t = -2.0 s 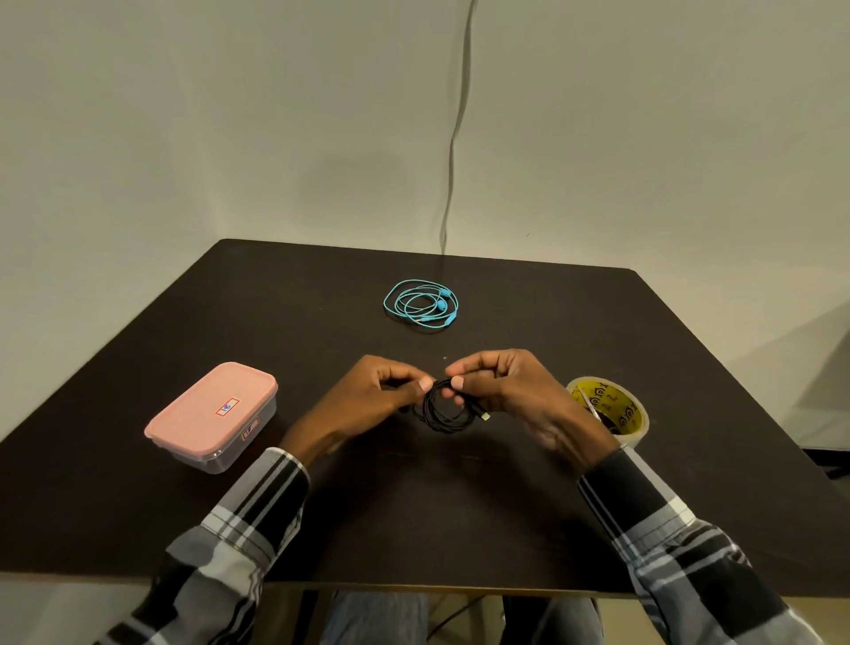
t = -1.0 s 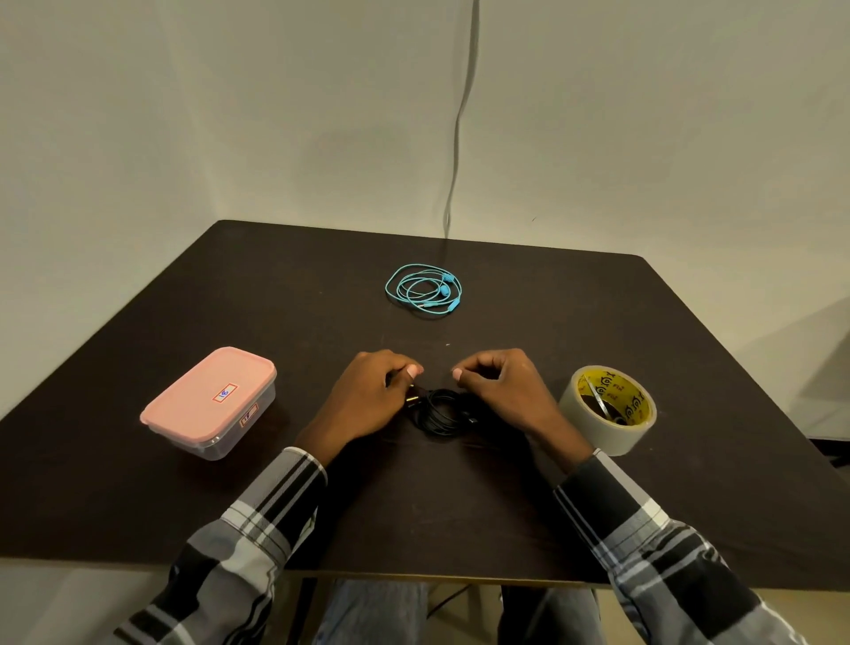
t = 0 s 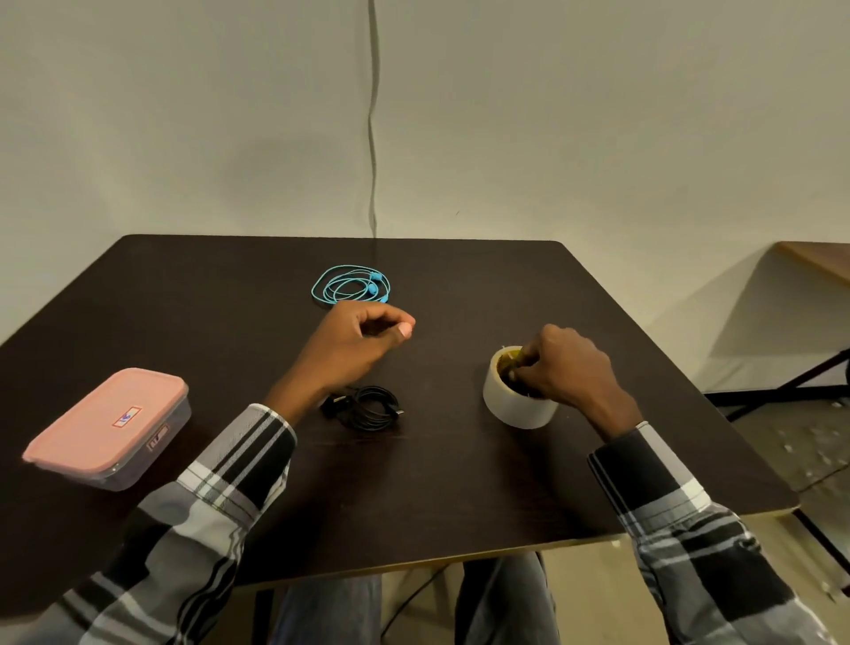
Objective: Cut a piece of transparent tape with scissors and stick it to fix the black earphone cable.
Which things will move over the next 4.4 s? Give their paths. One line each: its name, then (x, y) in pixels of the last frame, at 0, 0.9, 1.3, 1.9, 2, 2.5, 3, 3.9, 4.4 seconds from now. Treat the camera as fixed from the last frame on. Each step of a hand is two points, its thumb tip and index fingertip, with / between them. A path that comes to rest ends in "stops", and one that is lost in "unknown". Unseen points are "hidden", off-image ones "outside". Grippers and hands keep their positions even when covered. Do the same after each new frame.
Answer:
roll of transparent tape: (519, 388) (519, 388) (490, 373) (412, 330) (412, 330) (440, 355) (469, 365) stops
small metal scissors: (514, 372) (484, 327) (487, 344) (459, 319) (459, 319) (475, 320) (497, 319) (513, 316) (502, 314)
left hand: (408, 328)/(415, 323) (454, 302)/(456, 303) (412, 300)/(415, 299) (393, 296)/(393, 291) (389, 295)/(390, 291) (409, 285)/(413, 287) (458, 278)/(455, 279) (477, 294)/(463, 290) (470, 298)/(459, 295)
right hand: (509, 366)/(518, 358) (476, 352)/(489, 347) (484, 372)/(485, 361) (439, 342)/(441, 342) (439, 341)/(442, 342) (452, 338)/(454, 343) (475, 335)/(485, 350) (512, 354)/(524, 329) (503, 347)/(512, 327)

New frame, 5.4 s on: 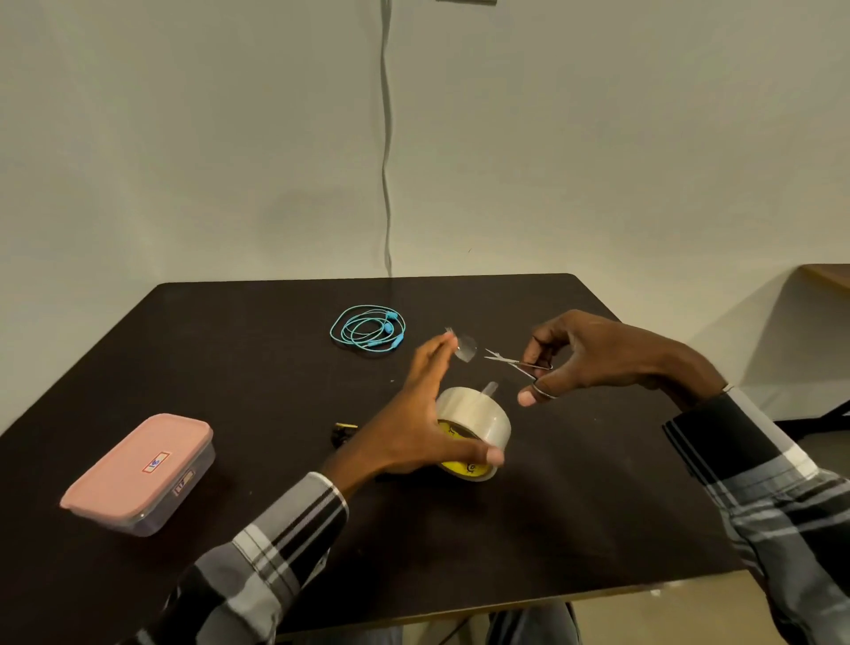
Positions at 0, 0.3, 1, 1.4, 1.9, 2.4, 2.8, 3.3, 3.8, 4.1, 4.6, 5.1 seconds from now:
coiled black cable: (347, 435) (347, 435) (347, 435) (347, 435) (347, 435) (347, 435) (347, 435) (360, 458) (361, 456) (344, 424) (332, 409) (322, 405)
roll of transparent tape: (471, 432) (486, 439) (505, 400) (516, 414) (508, 419) stops
small metal scissors: (518, 366) (531, 370) (547, 374) (510, 399) (507, 388) (488, 412) stops
piece of transparent tape: (464, 347) (459, 342) (448, 353) (447, 355) (453, 366) (446, 361) (410, 365) (411, 393) (405, 400) (402, 383) (396, 359) (394, 351)
left hand: (502, 455)/(459, 333) (470, 422)/(453, 328) (466, 415)/(448, 351) (411, 391)/(446, 354) (424, 382)/(453, 361) (411, 378)/(443, 351) (357, 387)/(400, 359) (390, 428)/(384, 413) (383, 422)/(377, 424) (372, 393)/(374, 392) (383, 370)/(383, 367) (385, 365)/(391, 354)
right hand: (516, 397)/(528, 380) (526, 397)/(530, 387) (522, 409)/(524, 391) (511, 426)/(507, 410) (512, 402)/(518, 403) (457, 345)/(462, 352) (413, 372)/(436, 347) (411, 399)/(429, 373) (405, 409)/(423, 383) (399, 397)/(418, 365) (392, 372)/(409, 340) (391, 365)/(411, 332)

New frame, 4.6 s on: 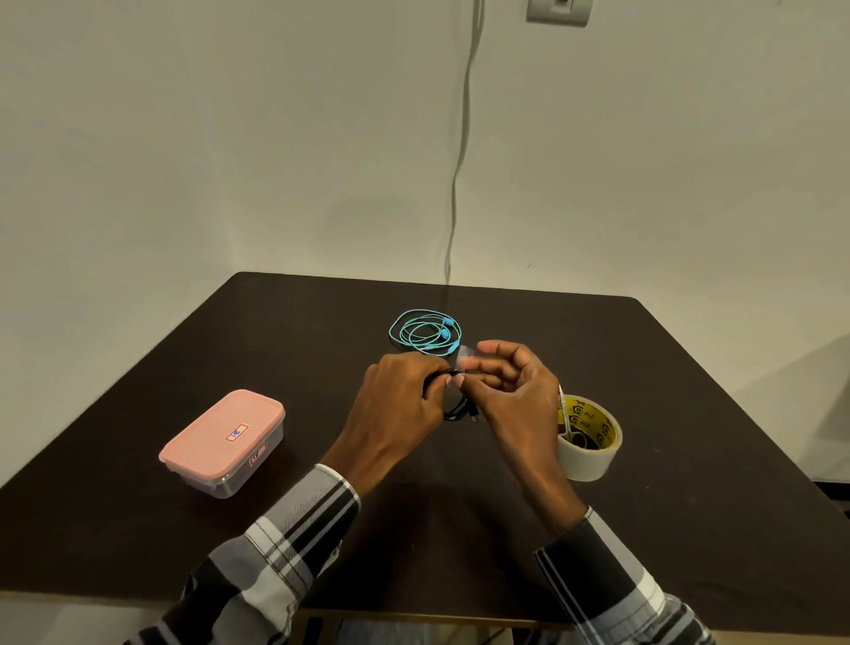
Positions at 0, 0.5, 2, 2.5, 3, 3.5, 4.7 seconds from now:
piece of transparent tape: (464, 363) (462, 355) (469, 362) (469, 367) (461, 369) (457, 380) (459, 384)
left hand: (450, 372)/(449, 370) (454, 368)/(460, 358) (456, 373)/(462, 356) (463, 376)/(467, 374) (460, 378)/(459, 378) (451, 375)/(436, 356) (447, 371)/(460, 403)
right hand: (458, 375)/(477, 346) (458, 369)/(480, 339) (471, 369)/(459, 380) (473, 384)/(469, 378) (469, 388)/(475, 374) (466, 388)/(456, 370) (458, 400)/(447, 363)

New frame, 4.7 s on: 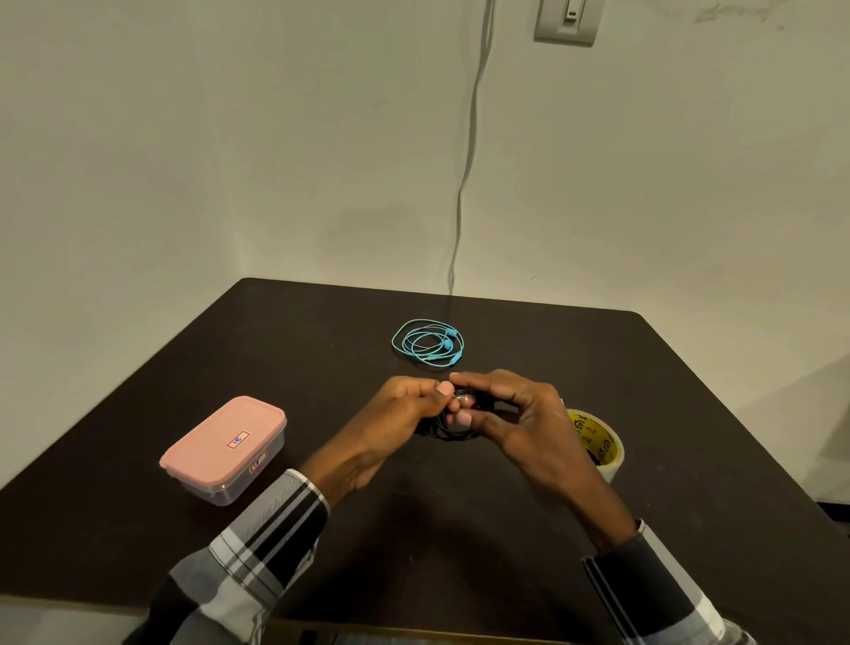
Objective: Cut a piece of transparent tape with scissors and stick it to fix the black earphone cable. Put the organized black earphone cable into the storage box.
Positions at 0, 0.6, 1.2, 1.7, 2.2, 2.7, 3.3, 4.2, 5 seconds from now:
coiled black cable: (456, 416) (461, 417) (447, 411) (432, 438) (447, 461) (435, 461) stops
piece of transparent tape: (462, 398) (456, 393) (451, 390) (434, 418) (447, 443) stops
pink box lid: (223, 440) (223, 440) (223, 440) (223, 440) (223, 440) (223, 440) (223, 432) (261, 399) (262, 400)
clear plastic storage box: (232, 471) (232, 471) (232, 471) (232, 471) (232, 471) (232, 471) (248, 457) (268, 434) (267, 429)
left hand: (450, 383)/(463, 416) (458, 396)/(467, 394) (438, 381)/(445, 373) (413, 418)/(418, 420) (433, 439)/(433, 444) (396, 393)/(396, 413) (252, 422)/(218, 411) (289, 464)/(227, 378) (290, 456)/(218, 375)
right hand: (461, 413)/(450, 375) (468, 394)/(456, 380) (465, 396)/(459, 383) (451, 421)/(450, 421) (458, 444)/(461, 447) (437, 386)/(435, 392) (264, 437)/(262, 394) (304, 402)/(301, 390) (298, 377)/(300, 376)

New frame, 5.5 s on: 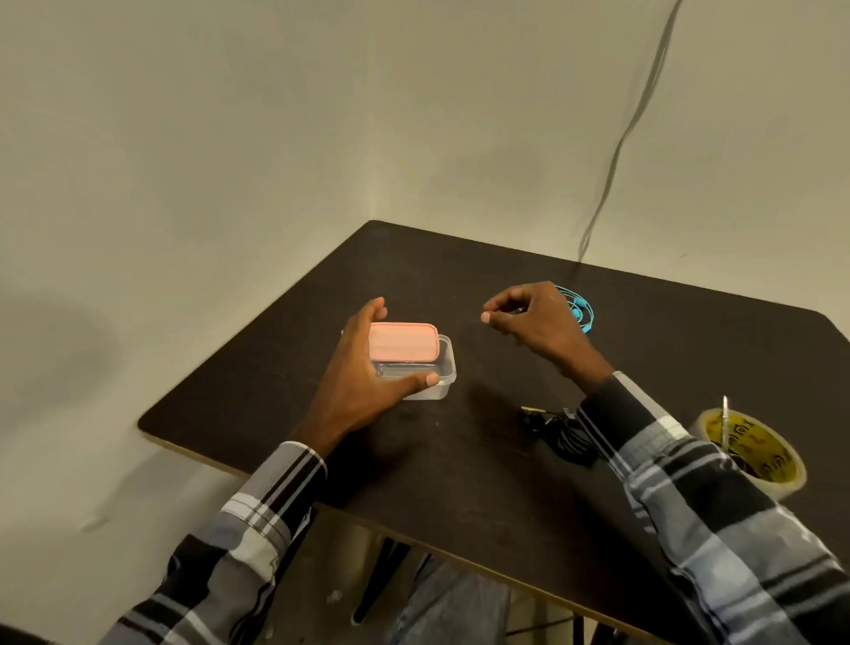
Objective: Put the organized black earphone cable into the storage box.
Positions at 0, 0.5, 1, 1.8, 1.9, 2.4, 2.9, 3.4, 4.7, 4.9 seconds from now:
coiled black cable: (567, 435) (567, 435) (574, 439) (467, 323) (442, 325) (417, 363) (415, 369) stops
piece of transparent tape: (579, 419) (579, 419) (580, 424) (470, 301) (444, 303) hidden hidden hidden hidden hidden
left hand: (433, 376)/(385, 299) (570, 399)/(552, 377) (574, 422)/(560, 418) (454, 307)/(452, 306) (427, 310)/(427, 308) (402, 346)/(399, 345) (408, 347)/(392, 345) (406, 350)/(402, 344) (566, 371)/(552, 359) (566, 368)/(551, 356)
right hand: (486, 314)/(487, 312) (593, 397)/(595, 391) (595, 426)/(589, 409) (494, 312)/(488, 307) (466, 313)/(462, 309) (432, 352)/(434, 349) (422, 348)/(427, 342) (430, 348)/(428, 339) (579, 344)/(580, 337) (567, 338)/(570, 325)

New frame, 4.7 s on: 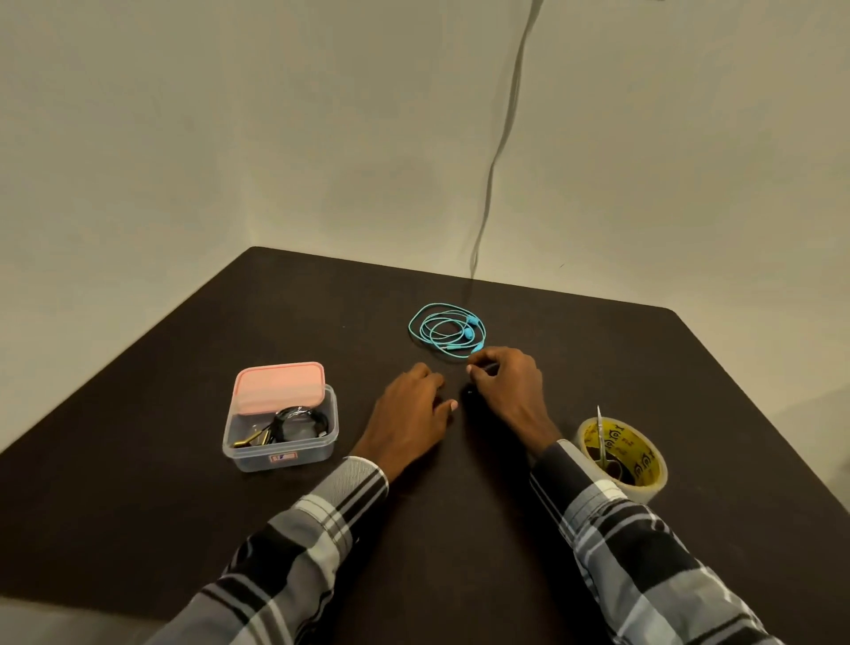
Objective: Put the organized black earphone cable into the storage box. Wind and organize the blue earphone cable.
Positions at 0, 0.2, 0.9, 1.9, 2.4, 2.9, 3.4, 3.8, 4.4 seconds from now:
blue earphone cable: (448, 330) (448, 330) (452, 337) (472, 352) (498, 344) (472, 338) (479, 384) (504, 337) (480, 318)
left hand: (456, 397)/(443, 386) (457, 394)/(443, 382) (452, 365)/(448, 352) (388, 335)/(390, 299) (472, 322)/(481, 340) (425, 297)/(432, 307) (525, 343)/(517, 358) (503, 329)/(486, 341) (464, 307)/(464, 302)
right hand: (470, 365)/(470, 358) (459, 361)/(462, 346) (473, 357)/(470, 368) (579, 335)/(564, 326) (549, 370)/(538, 355) (547, 399)/(535, 382) (511, 379)/(514, 321) (550, 335)/(539, 333) (532, 373)/(537, 335)

